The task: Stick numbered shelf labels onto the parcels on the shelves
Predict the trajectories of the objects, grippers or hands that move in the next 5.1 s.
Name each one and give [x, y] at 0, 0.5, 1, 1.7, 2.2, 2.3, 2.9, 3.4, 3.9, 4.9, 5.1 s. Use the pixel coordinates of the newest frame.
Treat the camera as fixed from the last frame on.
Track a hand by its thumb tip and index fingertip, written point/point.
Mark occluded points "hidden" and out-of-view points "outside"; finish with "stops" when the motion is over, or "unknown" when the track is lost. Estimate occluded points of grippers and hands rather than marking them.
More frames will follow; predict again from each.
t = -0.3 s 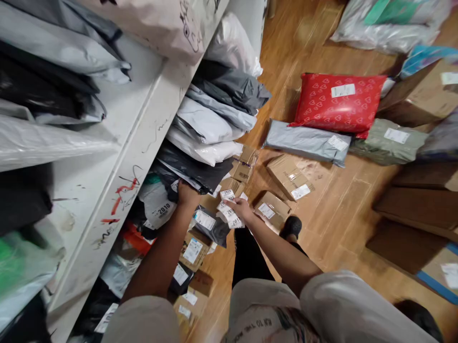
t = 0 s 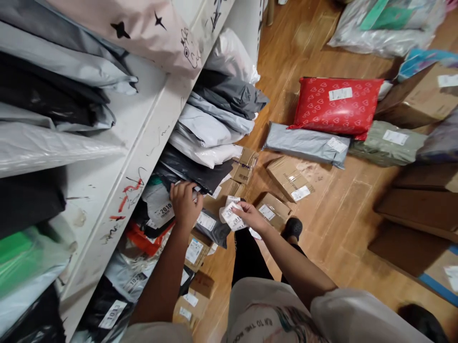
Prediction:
strip of numbered white labels: [233, 213] [231, 192] [231, 186] [210, 202] [212, 203] [214, 206] [217, 203] [202, 194] [206, 195] [213, 195] [218, 200]
black plastic mailer: [197, 172] [197, 172] [197, 172] [197, 172] [197, 172] [197, 172] [202, 165] [197, 169] [197, 171] [184, 169] [182, 168]
left hand: [198, 193]/[194, 185] [202, 180]/[199, 183] [200, 180]/[203, 181] [199, 184]/[199, 181] [197, 187]/[194, 181] [198, 187]/[191, 181] [204, 180]/[207, 170] [194, 178]/[192, 182] [191, 183]/[189, 185] [205, 180]/[203, 181] [205, 181]/[203, 181]
right hand: [233, 210]/[234, 212] [224, 205]/[225, 204] [223, 194]/[223, 195] [204, 187]/[207, 189] [208, 195]/[214, 200] [215, 200]/[224, 205] [216, 198]/[214, 196] [196, 182]/[203, 172] unknown

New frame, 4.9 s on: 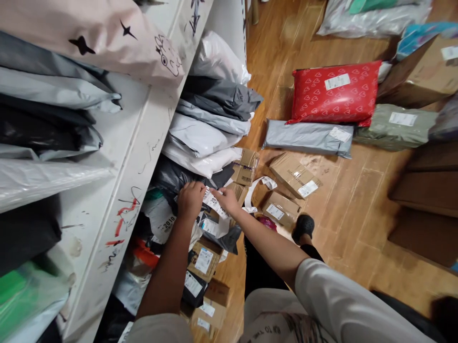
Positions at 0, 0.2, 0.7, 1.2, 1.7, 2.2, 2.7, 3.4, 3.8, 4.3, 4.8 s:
strip of numbered white labels: [215, 204] [221, 209] [224, 190] [212, 177] [211, 184] [366, 197] hidden [220, 150] [208, 148] [229, 164] [277, 142]
black plastic mailer: [182, 179] [180, 179] [202, 196] [212, 189] stops
left hand: [205, 189]/[204, 190] [205, 190]/[203, 190] [200, 177]/[208, 174] [206, 165]/[201, 166] [198, 163]/[192, 165] [213, 160]/[193, 155] [219, 150]/[195, 132] [194, 128]/[190, 131] [192, 129]/[189, 132] [194, 131]/[191, 134] [231, 114]/[235, 105]
right hand: [209, 192]/[216, 199] [213, 197]/[222, 203] [224, 185]/[222, 181] [209, 162]/[216, 173] [205, 171]/[215, 180] [387, 179]/[377, 194] unknown

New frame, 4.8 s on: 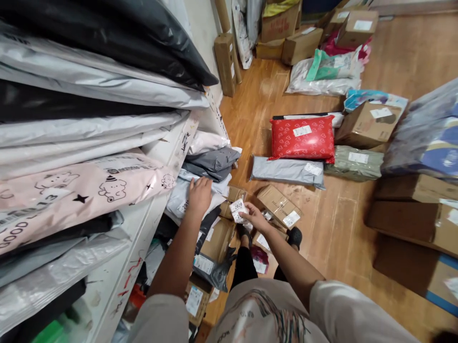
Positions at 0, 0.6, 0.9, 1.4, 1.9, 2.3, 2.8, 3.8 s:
strip of numbered white labels: [238, 211] [218, 198] [219, 199] [231, 207] [221, 184] [218, 182] [237, 196] [220, 167]
left hand: [208, 194]/[211, 187] [210, 191]/[210, 192] [211, 188]/[209, 187] [210, 187]/[208, 184] [211, 184]/[215, 185] [212, 177]/[210, 177] [212, 175]/[207, 170] [214, 154]/[212, 155]
right hand: [240, 214]/[242, 210] [215, 190]/[216, 193] [215, 188]/[220, 193] [230, 197]/[240, 204] [222, 182]/[221, 183] [214, 178]/[221, 182] [236, 182]/[244, 192] [218, 156]/[223, 164]

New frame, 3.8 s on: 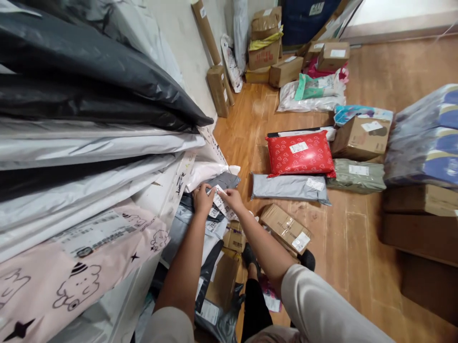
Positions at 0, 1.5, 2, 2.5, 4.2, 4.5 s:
strip of numbered white labels: [220, 203] [225, 197] [332, 232] hidden [213, 177] [209, 175]
left hand: [213, 188]/[211, 188] [215, 185]/[213, 187] [210, 182]/[202, 173] [208, 190]/[203, 171] [199, 167]/[197, 170] [196, 161]/[196, 164]
right hand: [218, 191]/[224, 198] [227, 187]/[235, 196] [323, 222]/[321, 225] unknown

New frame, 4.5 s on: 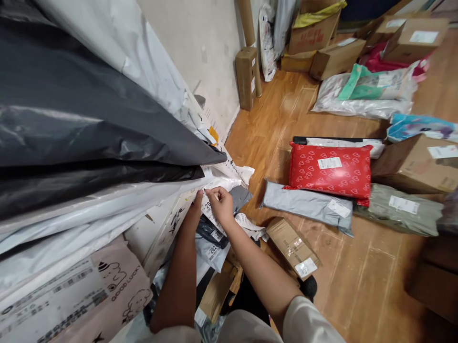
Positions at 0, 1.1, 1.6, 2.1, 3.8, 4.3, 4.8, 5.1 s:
strip of numbered white labels: [213, 212] [218, 221] [271, 272] hidden outside [325, 317] [318, 295] [315, 300]
white label numbered 2021: hidden hidden hidden hidden hidden [314, 308] [314, 289] [311, 294]
left hand: [201, 191]/[200, 192] [204, 195]/[203, 197] [213, 200]/[205, 202] outside unknown
right hand: [207, 190]/[209, 195] [219, 215]/[222, 224] [278, 261]/[291, 275] unknown

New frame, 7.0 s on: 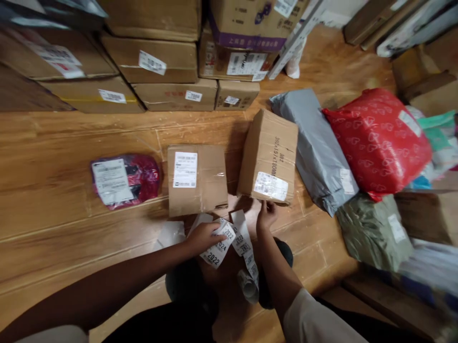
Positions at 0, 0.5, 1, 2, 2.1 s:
strip of numbered white labels: [219, 244] [204, 241] [209, 237] [199, 236] [198, 238]
left hand: [227, 236]/[220, 237] [214, 234]/[211, 233] [214, 226]/[213, 229] [199, 220]/[198, 225] [200, 220]/[199, 223]
right hand: [266, 200]/[265, 203] [246, 206]/[244, 205] unknown

